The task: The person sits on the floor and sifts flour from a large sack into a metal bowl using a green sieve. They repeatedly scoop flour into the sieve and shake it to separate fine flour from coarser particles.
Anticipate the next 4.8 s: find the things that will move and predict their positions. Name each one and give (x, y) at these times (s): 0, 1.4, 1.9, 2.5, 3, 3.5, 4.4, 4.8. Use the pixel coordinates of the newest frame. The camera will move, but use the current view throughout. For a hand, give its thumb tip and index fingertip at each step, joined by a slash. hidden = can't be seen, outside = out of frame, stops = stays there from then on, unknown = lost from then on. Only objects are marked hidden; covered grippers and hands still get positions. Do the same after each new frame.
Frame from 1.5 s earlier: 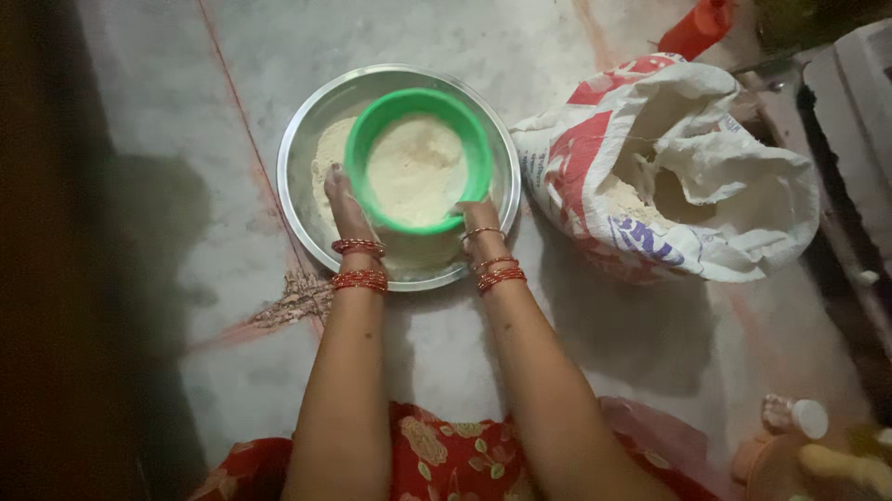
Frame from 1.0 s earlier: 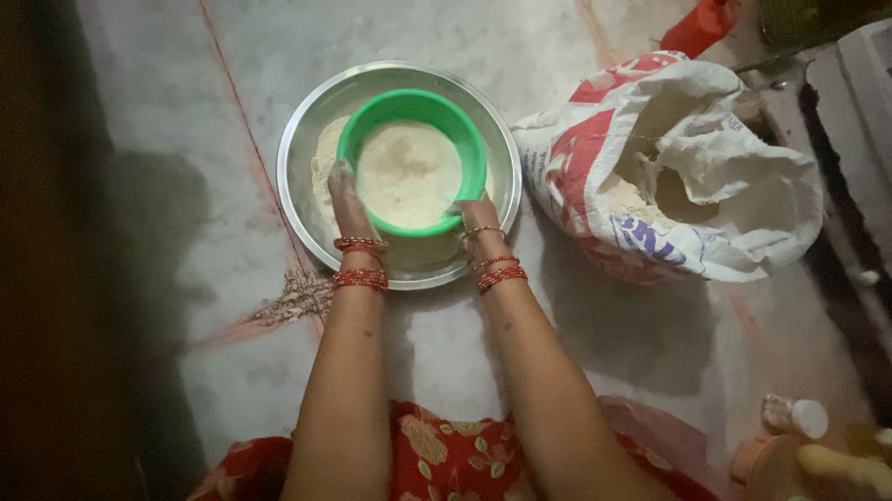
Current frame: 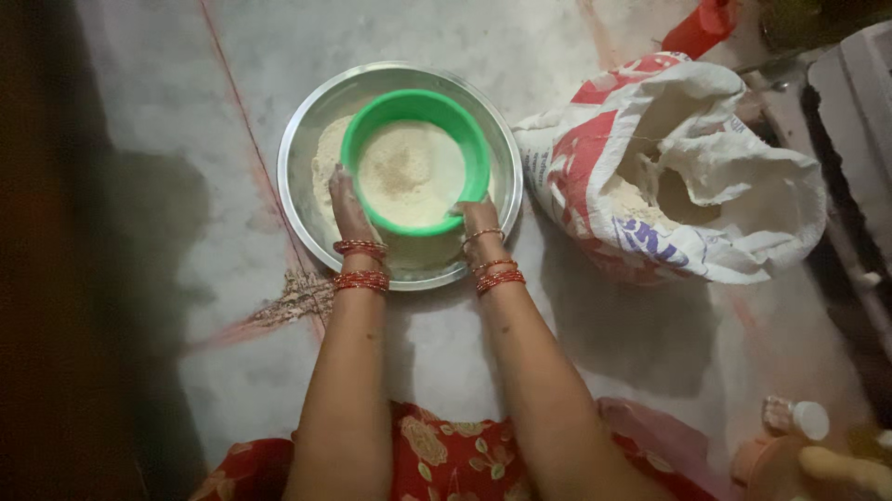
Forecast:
green plastic sieve: (414, 161) (418, 161) (418, 156) (409, 157) (427, 154) (422, 144) (424, 143) (415, 156)
left hand: (341, 169)/(339, 159) (346, 167)/(342, 158) (346, 166)/(339, 158) (362, 181)/(332, 137) (343, 152)/(325, 146) (363, 160)/(328, 149) (335, 158)/(321, 152) (342, 160)/(328, 158)

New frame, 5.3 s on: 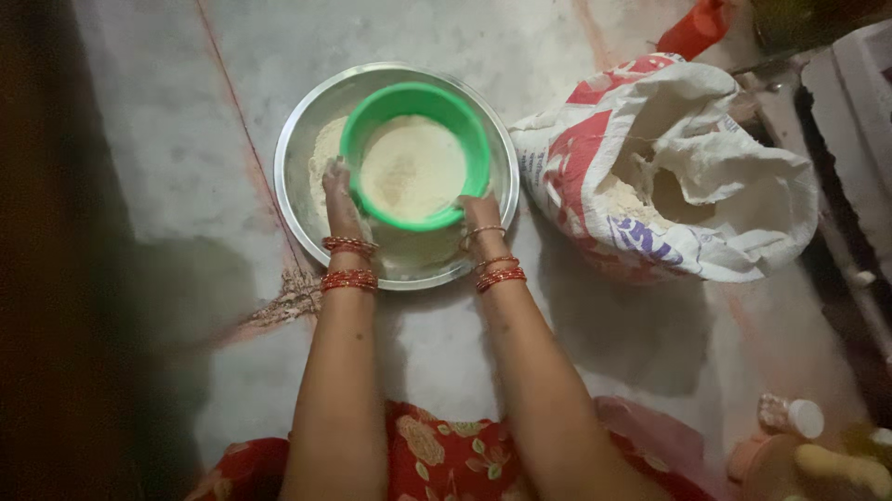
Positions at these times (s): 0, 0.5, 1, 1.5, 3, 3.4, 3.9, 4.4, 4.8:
green plastic sieve: (415, 156) (420, 152) (426, 145) (421, 157) (420, 147) (420, 150) (416, 159) (412, 157) (429, 140)
left hand: (344, 163)/(332, 158) (344, 160)/(323, 156) (353, 161)/(328, 151) (351, 156)/(324, 143) (358, 162)/(329, 145) (349, 158)/(309, 145) (342, 147)/(325, 146) (345, 151)/(332, 149) (345, 156)/(333, 152)

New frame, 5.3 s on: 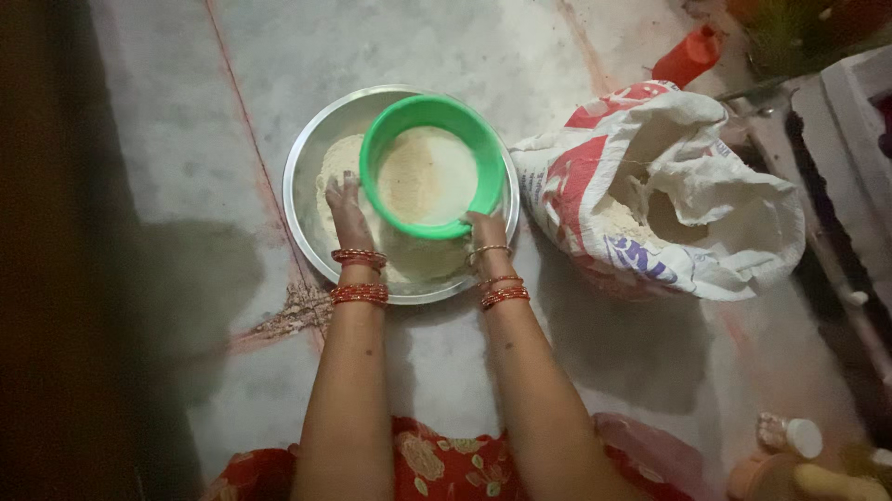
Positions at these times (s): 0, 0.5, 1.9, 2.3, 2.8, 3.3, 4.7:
green plastic sieve: (431, 167) (422, 171) (418, 177) (432, 169) (433, 163) (449, 152) (456, 156)
left hand: (350, 177)/(336, 174) (351, 176)/(344, 168) (365, 170)/(334, 157) (351, 172)/(324, 167) (348, 172)/(333, 168) (334, 177)/(331, 171) (359, 173)/(354, 168)
right hand: (466, 214)/(468, 214) (460, 216)/(467, 203) (464, 217)/(469, 220) (468, 215)/(479, 200) (465, 213)/(489, 198) (484, 199)/(515, 181) (485, 201)/(519, 165)

